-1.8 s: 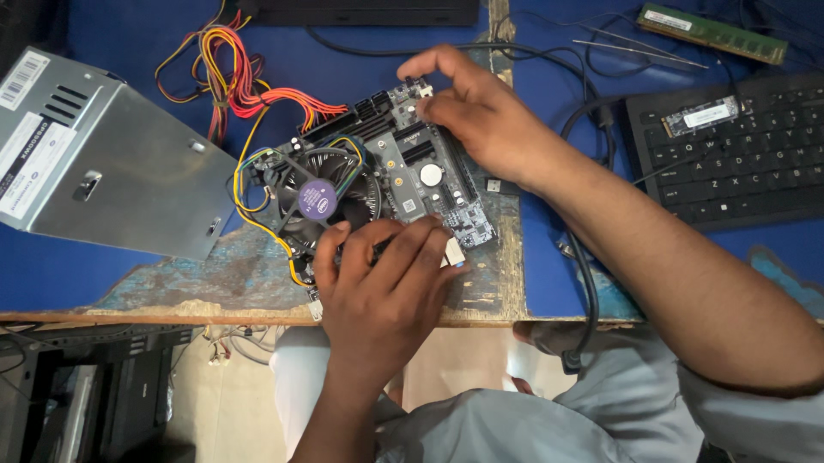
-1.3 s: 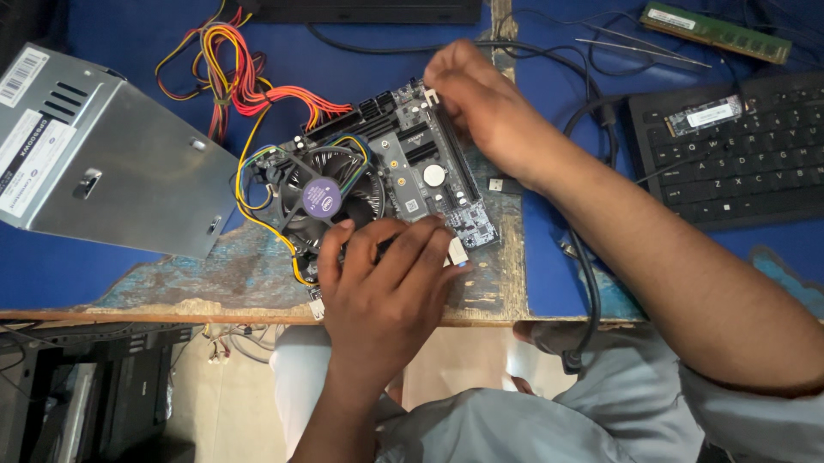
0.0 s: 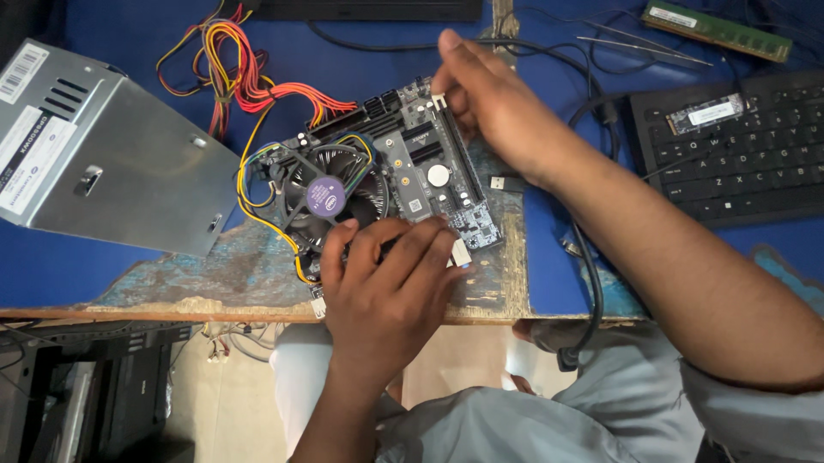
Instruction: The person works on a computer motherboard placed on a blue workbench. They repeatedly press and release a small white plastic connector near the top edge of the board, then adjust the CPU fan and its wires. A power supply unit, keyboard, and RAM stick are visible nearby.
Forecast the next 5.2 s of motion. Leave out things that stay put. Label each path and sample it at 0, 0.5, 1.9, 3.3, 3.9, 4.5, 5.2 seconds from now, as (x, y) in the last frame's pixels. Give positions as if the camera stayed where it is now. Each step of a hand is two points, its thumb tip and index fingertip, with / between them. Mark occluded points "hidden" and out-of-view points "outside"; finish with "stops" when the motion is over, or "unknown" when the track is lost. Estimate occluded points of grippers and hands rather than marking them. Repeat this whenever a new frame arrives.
right hand: (455, 42)/(440, 90) (436, 105)/(428, 86) (423, 107)/(420, 93) (443, 79)/(429, 90) (443, 74)/(437, 91) stops

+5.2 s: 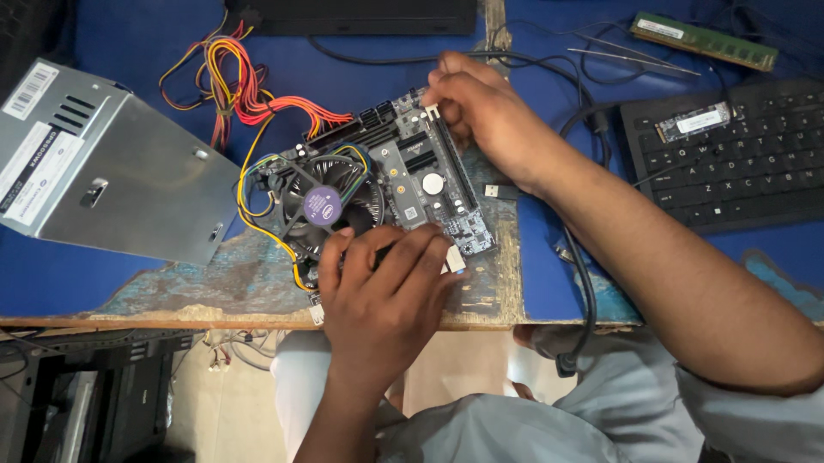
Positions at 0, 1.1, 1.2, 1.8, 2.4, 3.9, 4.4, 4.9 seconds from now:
right hand: (440, 80)/(436, 104) (436, 90)/(446, 104) (433, 101)/(434, 104) (420, 112)/(417, 82) (422, 109)/(422, 86) (441, 65)/(425, 97) (441, 64)/(426, 99) (449, 54)/(433, 102)

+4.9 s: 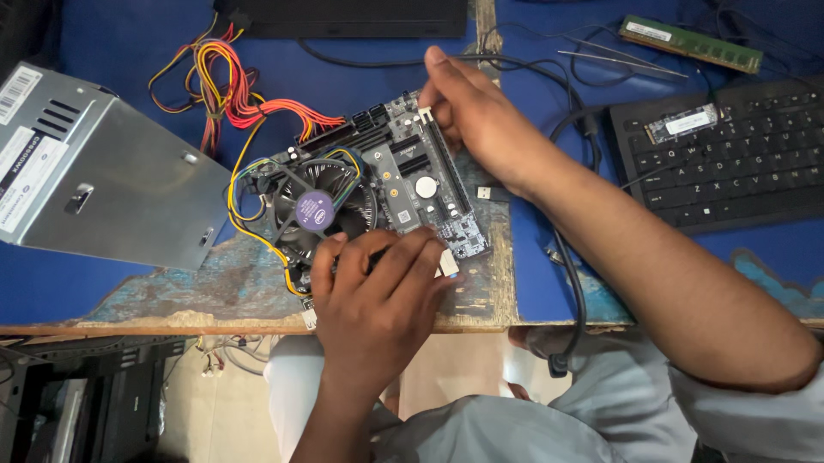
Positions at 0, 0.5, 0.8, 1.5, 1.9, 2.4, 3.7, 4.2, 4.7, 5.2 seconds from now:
right hand: (442, 56)/(427, 104) (421, 114)/(415, 104) (419, 121)/(413, 101) (419, 118)/(411, 99) (419, 116)/(413, 97) (420, 106)/(413, 105) (427, 62)/(422, 106) (418, 87)/(411, 99) (408, 112)/(404, 81) (410, 107)/(402, 91)

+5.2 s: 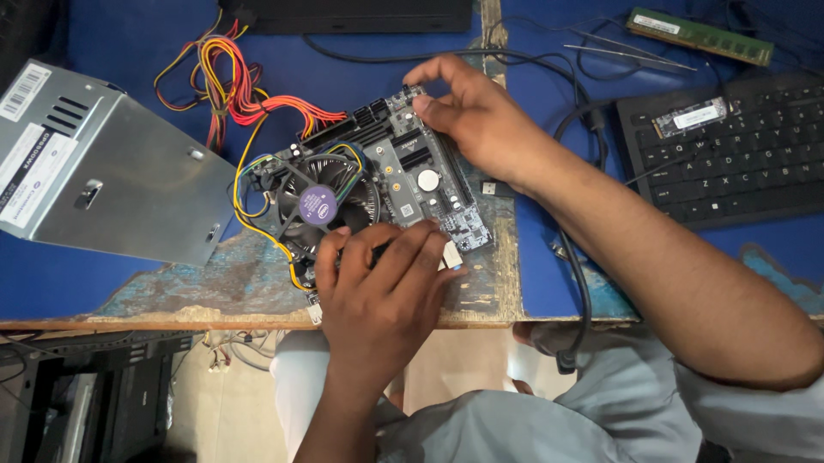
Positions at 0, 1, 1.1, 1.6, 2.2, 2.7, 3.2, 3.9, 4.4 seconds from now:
right hand: (414, 103)/(406, 87) (423, 80)/(409, 90) (420, 81)/(410, 89) (420, 91)/(413, 91) (419, 94)/(413, 84) (424, 113)/(410, 81) (419, 109)/(407, 78) (418, 94)/(416, 94) (421, 94)/(419, 97)

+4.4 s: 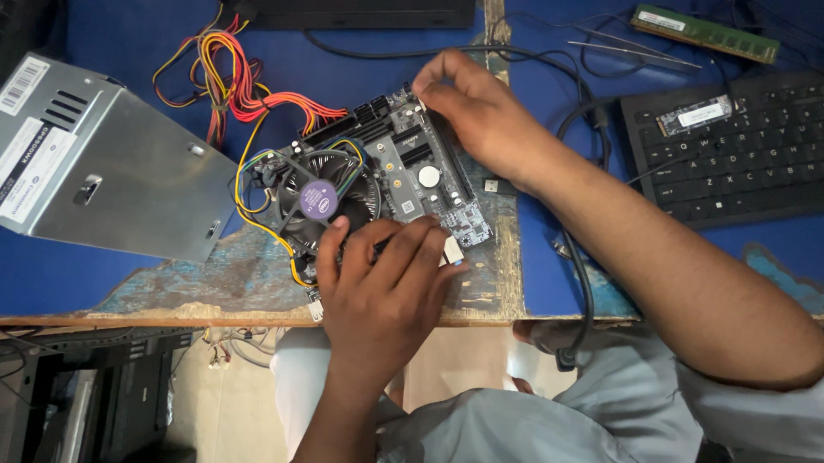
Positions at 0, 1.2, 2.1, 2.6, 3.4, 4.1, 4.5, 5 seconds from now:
right hand: (424, 92)/(421, 95) (414, 85)/(443, 104) (421, 112)/(417, 88) (415, 108)/(418, 87) (432, 72)/(423, 98) (429, 81)/(430, 100) (418, 113)/(418, 92) (422, 108)/(424, 97)

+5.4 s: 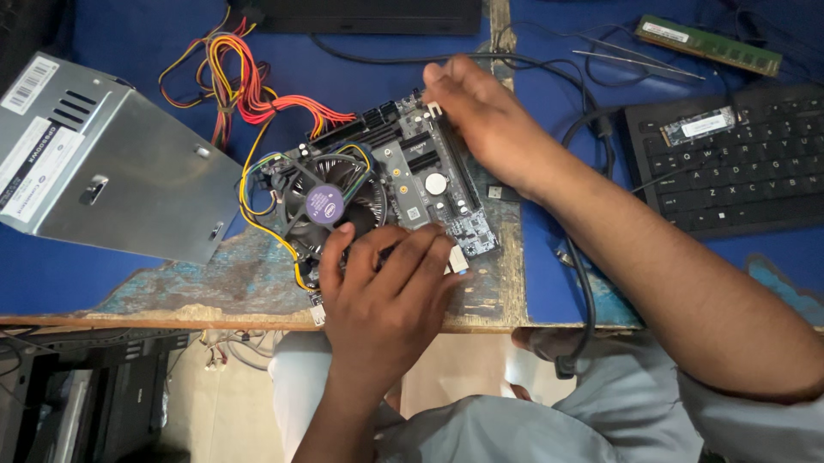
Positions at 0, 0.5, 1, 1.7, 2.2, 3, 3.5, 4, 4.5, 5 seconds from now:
right hand: (431, 72)/(431, 102) (445, 57)/(433, 103) (446, 53)/(436, 106) (425, 112)/(426, 102) (432, 120)/(422, 92) (425, 128)/(411, 97) (426, 127)/(420, 93) (426, 126)/(422, 90) (425, 127)/(422, 94) (428, 125)/(428, 87)

